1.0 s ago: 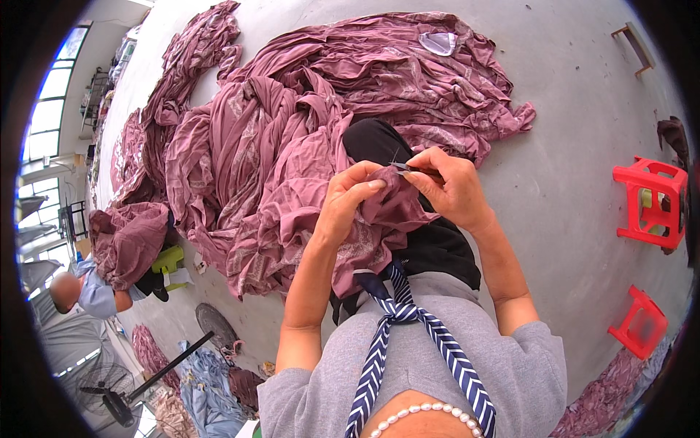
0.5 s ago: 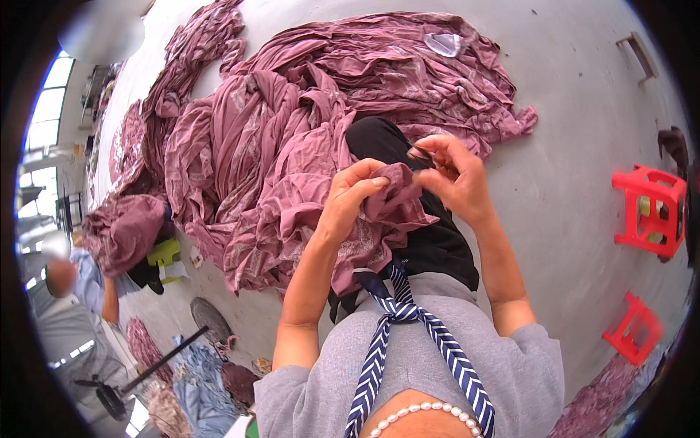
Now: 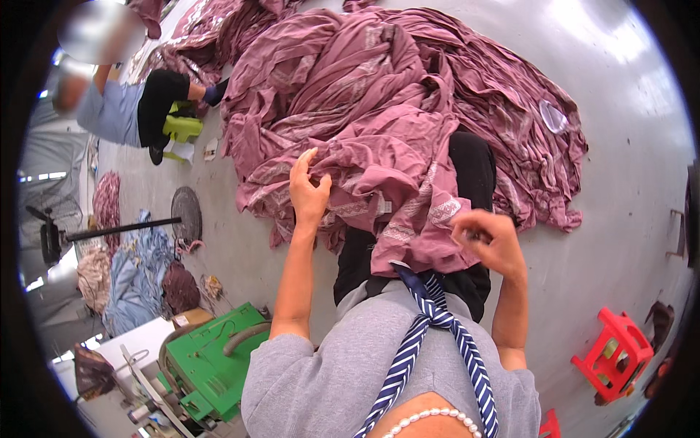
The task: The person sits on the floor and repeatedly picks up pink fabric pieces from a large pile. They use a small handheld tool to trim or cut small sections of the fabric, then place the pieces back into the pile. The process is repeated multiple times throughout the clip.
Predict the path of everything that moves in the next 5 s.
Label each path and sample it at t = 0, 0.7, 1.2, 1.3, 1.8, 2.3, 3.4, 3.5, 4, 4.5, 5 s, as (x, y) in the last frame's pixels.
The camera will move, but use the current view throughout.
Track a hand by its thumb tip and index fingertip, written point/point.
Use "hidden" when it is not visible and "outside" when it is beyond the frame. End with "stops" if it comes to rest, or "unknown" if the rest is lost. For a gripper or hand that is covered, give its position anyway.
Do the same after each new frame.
small black thread snips: (474, 234) (402, 134) (440, 118) (457, 114) (417, 137) (454, 129) hidden hidden (453, 132) (505, 192) (539, 214)
pink fabric piece with white pattern: (413, 219) (399, 195) (404, 187) (408, 189) (413, 186) (416, 199) (423, 197) (422, 197) (421, 199) (437, 211) (454, 224)
left hand: (328, 171)/(317, 149) (365, 205)/(364, 192) (398, 215)/(400, 202) (402, 216)/(405, 203) (415, 213)/(416, 204) (423, 167)/(420, 153) (423, 167)/(422, 156) (437, 185)/(437, 175) (474, 226)/(476, 218) (390, 169)/(393, 147) (441, 221)/(452, 209)
right hand: (458, 239)/(457, 224) (387, 148)/(400, 137) (415, 118)/(428, 126) (434, 113)/(442, 124) (402, 144)/(415, 137) (427, 134)/(443, 141) (463, 124)/(465, 128) (477, 117)/(475, 121) (434, 133)/(454, 129) (480, 204)/(486, 199) (515, 223)/(523, 222)

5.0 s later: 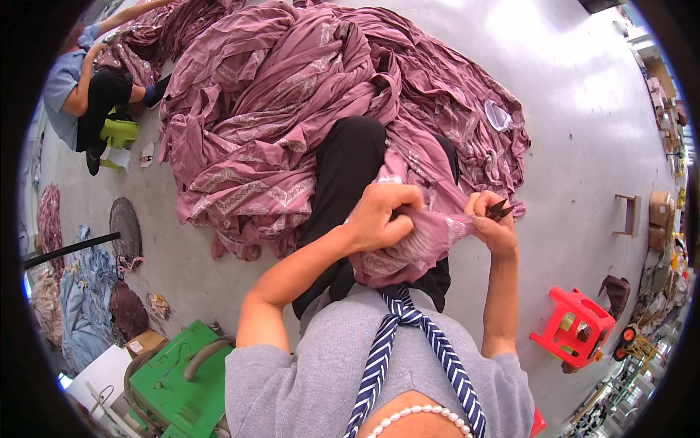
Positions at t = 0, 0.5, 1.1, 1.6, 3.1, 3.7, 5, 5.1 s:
small black thread snips: (498, 210) (500, 187) (394, 164) (411, 186) (444, 144) (426, 166) (409, 166) (414, 163)
pink fabric piece with white pattern: (413, 224) (372, 215) (365, 212) (376, 212) (390, 214) (389, 219) (376, 209) (376, 209)
left hand: (402, 223)/(412, 210) (238, 203)/(244, 181) (343, 109)/(354, 90) (358, 157)/(353, 128) (384, 153)/(392, 149) (388, 148)/(400, 145) (355, 184)/(351, 164) (348, 187)/(341, 167)
right hand: (475, 221)/(482, 218) (477, 182)/(480, 188) (357, 161)/(364, 150) (388, 190)/(381, 190) (418, 153)/(412, 155) (414, 156)/(426, 150) (388, 166)/(387, 158) (394, 164)/(394, 158)

